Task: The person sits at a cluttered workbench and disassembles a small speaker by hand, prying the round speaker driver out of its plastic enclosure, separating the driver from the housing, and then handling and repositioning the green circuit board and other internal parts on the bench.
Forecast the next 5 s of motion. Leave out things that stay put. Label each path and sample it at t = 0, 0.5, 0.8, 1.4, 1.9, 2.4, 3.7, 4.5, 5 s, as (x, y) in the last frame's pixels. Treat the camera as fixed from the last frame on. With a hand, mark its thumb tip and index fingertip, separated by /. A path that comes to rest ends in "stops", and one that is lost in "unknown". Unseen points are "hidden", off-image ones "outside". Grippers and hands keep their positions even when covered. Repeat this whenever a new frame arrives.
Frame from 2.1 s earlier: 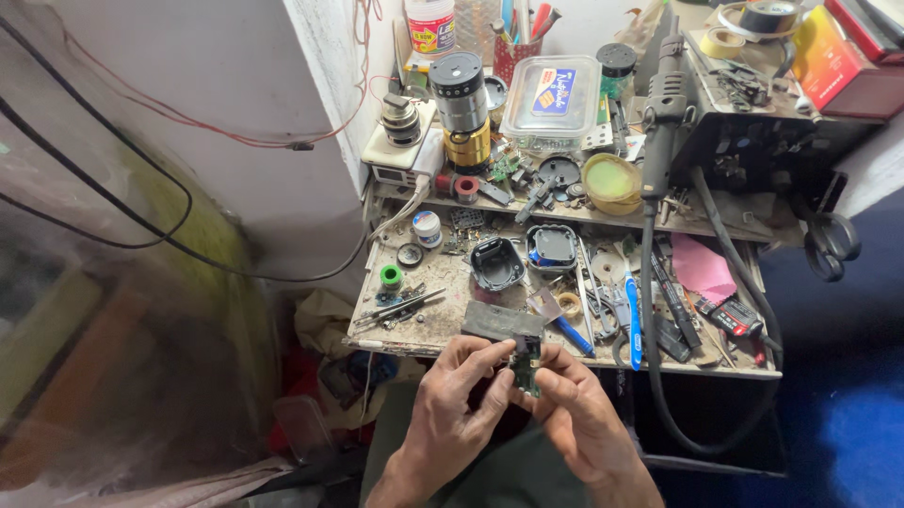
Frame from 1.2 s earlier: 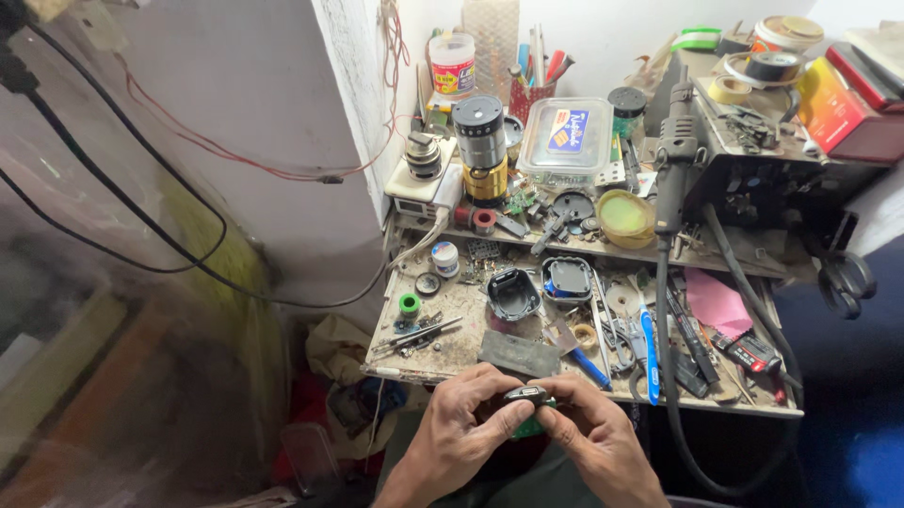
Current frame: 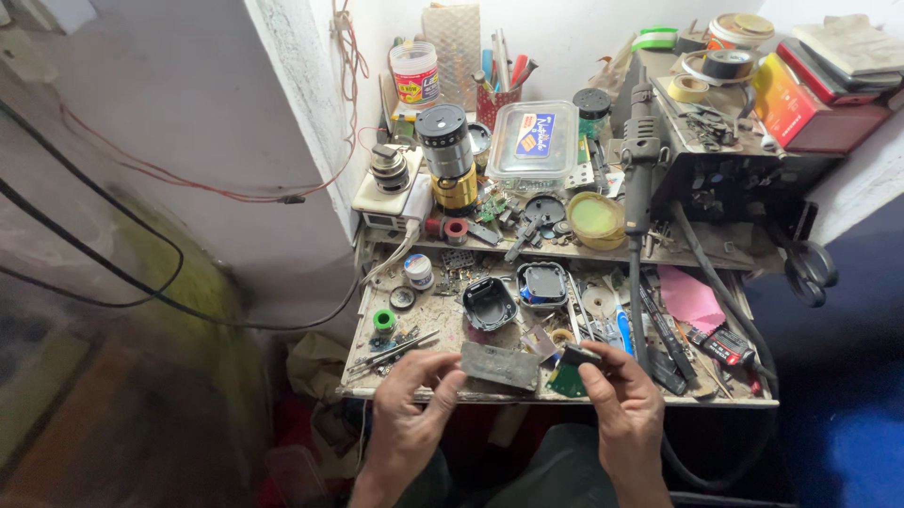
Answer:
green circuit board: (571, 373) (559, 364) (560, 367) (568, 372) (574, 373) (575, 371) (531, 399) (507, 404) (476, 377)
left hand: (462, 375)/(457, 355) (437, 367)/(435, 350) (440, 372)/(437, 360) (450, 375)/(449, 364) (454, 378)/(453, 365) (454, 377)/(454, 363) (510, 405)/(518, 377) (482, 414)/(488, 388) (457, 388)/(460, 367)
right hand: (586, 370)/(584, 344) (570, 363)/(576, 340) (572, 366)/(575, 341) (580, 367)/(583, 344) (587, 367)/(589, 343) (588, 364)/(591, 339) (528, 407)/(541, 376) (519, 410)/(520, 394) (562, 371)/(580, 342)

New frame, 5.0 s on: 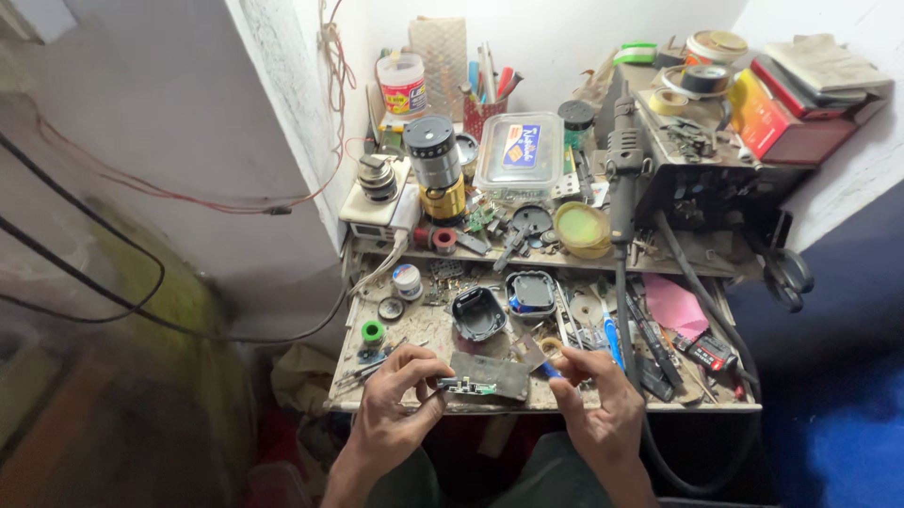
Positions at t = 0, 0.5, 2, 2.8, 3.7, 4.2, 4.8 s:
green circuit board: (465, 387) (462, 385) (454, 381) (453, 381) (452, 368) (453, 367) (459, 366)
left hand: (446, 398)/(448, 377) (443, 391)/(446, 373) (442, 393)/(440, 376) (437, 396)/(436, 381) (438, 382)/(437, 370) (438, 382)/(438, 368) (446, 382)/(444, 366)
right hand: (550, 379)/(567, 349) (546, 363)/(555, 351) (546, 365)/(554, 353) (545, 366)/(552, 356) (544, 361)/(552, 349) (548, 315)/(555, 296) (534, 313)/(538, 303)

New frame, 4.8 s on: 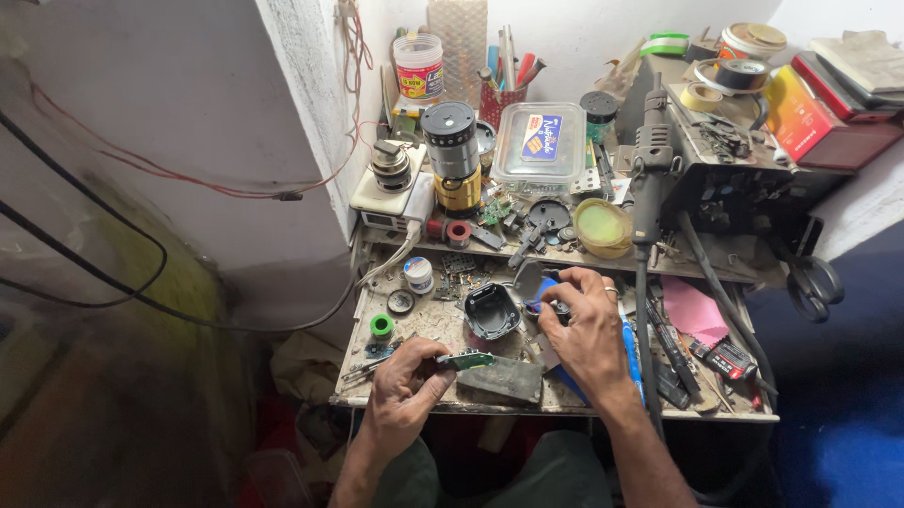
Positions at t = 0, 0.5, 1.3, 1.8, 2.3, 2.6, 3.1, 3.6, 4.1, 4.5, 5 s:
green circuit board: (465, 360) (467, 360) (472, 330) (482, 308) (488, 314) (493, 311) stops
flat black cover plate: (533, 281) (542, 280) (598, 275) (619, 310) (610, 315) (596, 315) (601, 307) (500, 351) (459, 374) stops
grey speaker housing with blue battery: (542, 298) (542, 298) (542, 298) (542, 298) (542, 298) (542, 298) (542, 298) (542, 298) (542, 300) (561, 298) (558, 294)
left hand: (451, 375)/(449, 359) (451, 377)/(449, 359) (456, 348)/(455, 318) (468, 299)/(483, 279) (473, 304)/(483, 291) (473, 301)/(480, 288) (474, 303)/(482, 276) (488, 355)/(497, 345) (454, 384)/(453, 366) stops
right hand: (542, 310)/(547, 299) (522, 293)/(526, 282) (619, 282)/(623, 279) (642, 319)/(647, 317) (633, 324)/(637, 322) (620, 319)/(624, 317) (623, 311)/(627, 310) (543, 350)/(540, 340) (562, 296)/(572, 294) (580, 296)/(592, 286) (569, 296)/(577, 273)

